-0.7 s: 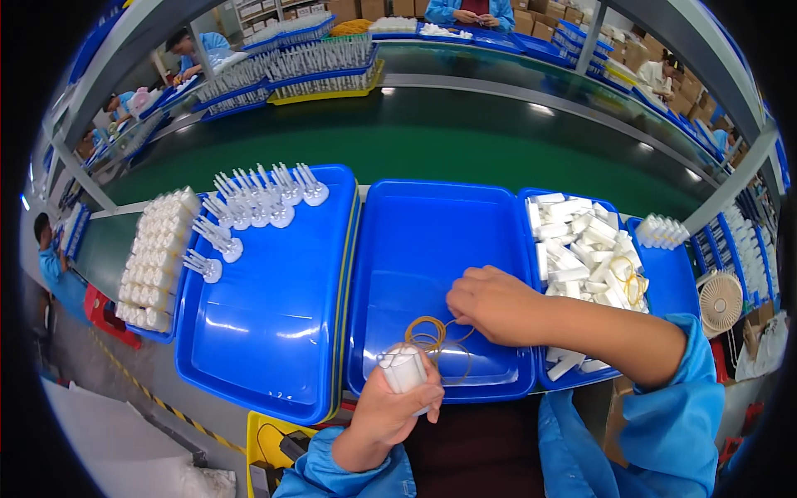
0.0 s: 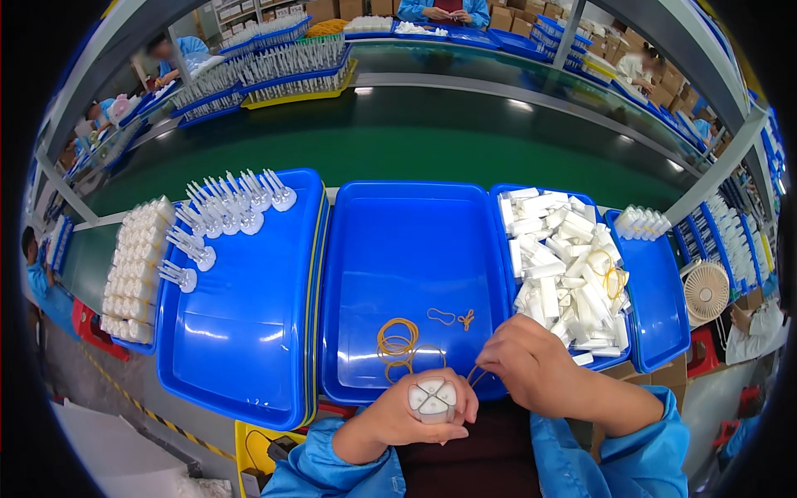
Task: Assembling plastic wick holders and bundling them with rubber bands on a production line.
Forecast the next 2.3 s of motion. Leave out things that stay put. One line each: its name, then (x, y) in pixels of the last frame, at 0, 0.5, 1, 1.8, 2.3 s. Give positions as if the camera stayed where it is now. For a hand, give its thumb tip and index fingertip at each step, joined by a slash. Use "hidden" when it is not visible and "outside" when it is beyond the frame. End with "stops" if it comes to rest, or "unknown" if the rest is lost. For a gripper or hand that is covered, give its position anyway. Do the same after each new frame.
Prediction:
bundle of white plastic wick holder parts: (432, 400) (454, 419) (466, 377) (512, 374) (532, 362)
yellow rubber band: (476, 375) (484, 371) hidden hidden (539, 361)
left hand: (464, 436)/(462, 413) (478, 420)/(469, 411) (481, 384)/(425, 297) (502, 389)/(490, 303) (486, 406)/(476, 301)
right hand: (493, 370)/(484, 357) (508, 362)/(506, 363) (461, 475)/(430, 449) (512, 387)/(512, 355) (551, 341)/(529, 337)

